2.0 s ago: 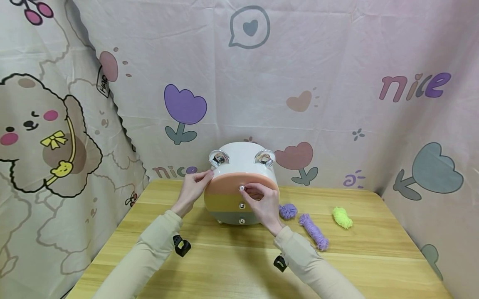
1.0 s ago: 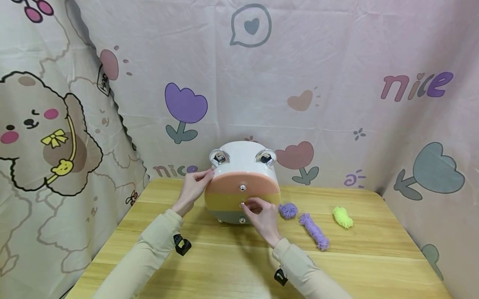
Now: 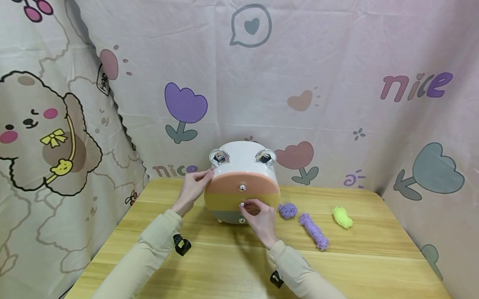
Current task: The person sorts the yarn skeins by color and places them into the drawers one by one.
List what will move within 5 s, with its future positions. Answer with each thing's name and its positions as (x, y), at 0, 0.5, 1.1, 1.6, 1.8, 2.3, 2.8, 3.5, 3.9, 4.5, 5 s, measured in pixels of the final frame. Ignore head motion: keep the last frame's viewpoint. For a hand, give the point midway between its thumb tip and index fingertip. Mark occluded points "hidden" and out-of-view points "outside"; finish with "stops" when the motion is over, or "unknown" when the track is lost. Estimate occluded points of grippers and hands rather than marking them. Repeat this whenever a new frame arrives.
yellow drawer with silver knob: (242, 203) (242, 203) (242, 203) (242, 206) (242, 207) (242, 211) (241, 215) (241, 219) stops
right hand: (236, 207) (235, 207) (235, 207) (235, 212) (235, 215) (236, 221) (236, 228) (235, 233) (235, 236) (235, 237) (246, 238)

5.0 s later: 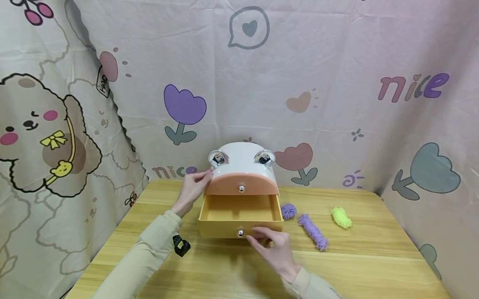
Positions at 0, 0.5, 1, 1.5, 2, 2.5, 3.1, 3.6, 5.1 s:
long purple yarn skein: (313, 232) (313, 232) (313, 232) (313, 232) (313, 232) (313, 232) (313, 232) (314, 231) (318, 205)
right hand: (245, 238) (267, 233) (292, 230) (307, 226) (313, 230) (315, 236) (316, 241) (317, 240) (329, 214)

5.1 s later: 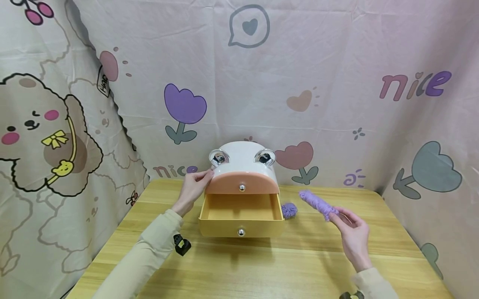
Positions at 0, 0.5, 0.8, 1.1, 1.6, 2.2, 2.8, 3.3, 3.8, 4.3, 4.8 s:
long purple yarn skein: (319, 204) (307, 200) (296, 199) (281, 200) (254, 205) (236, 203) (232, 214) stops
right hand: (329, 213) (323, 210) (312, 208) (298, 208) (267, 208) (248, 206) (255, 200) (264, 196) (280, 194) (287, 198) (292, 202)

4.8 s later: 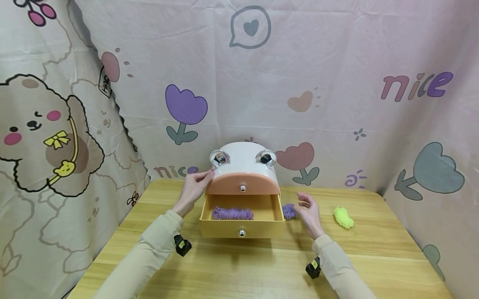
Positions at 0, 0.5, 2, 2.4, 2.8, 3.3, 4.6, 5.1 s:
small purple yarn bundle: (290, 212) (290, 212) (290, 212) (289, 212) (288, 212) (288, 209) (297, 180) (292, 176)
right hand: (292, 203) (292, 206) (288, 214) (288, 214) (287, 217) (288, 214) (298, 188) (295, 184)

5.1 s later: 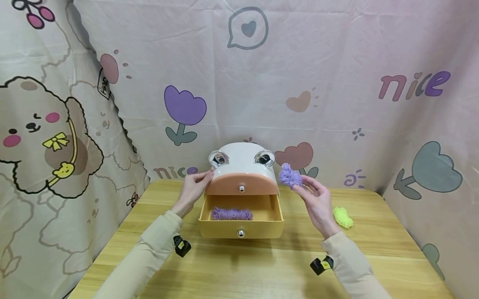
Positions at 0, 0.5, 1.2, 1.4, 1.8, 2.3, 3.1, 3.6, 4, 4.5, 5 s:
small purple yarn bundle: (290, 176) (279, 184) (270, 190) (258, 216) stops
right hand: (294, 184) (283, 190) (275, 195) (274, 193) (275, 193) (277, 193) (270, 212) (254, 232) (244, 237) (238, 238) (236, 237)

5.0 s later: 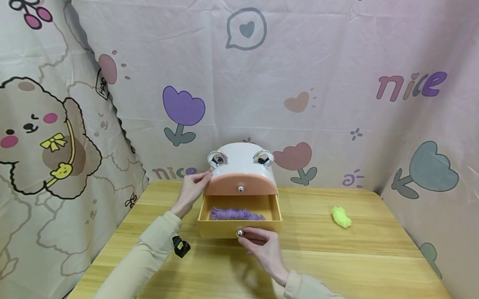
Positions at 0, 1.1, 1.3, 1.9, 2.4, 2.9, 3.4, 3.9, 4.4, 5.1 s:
yellow drawer with silver knob: (240, 222) (240, 213) (240, 210) (240, 204) stops
right hand: (235, 237) (234, 225) (234, 221) (235, 209) (235, 209) (235, 209) (237, 214) (239, 219) (237, 222) (236, 224)

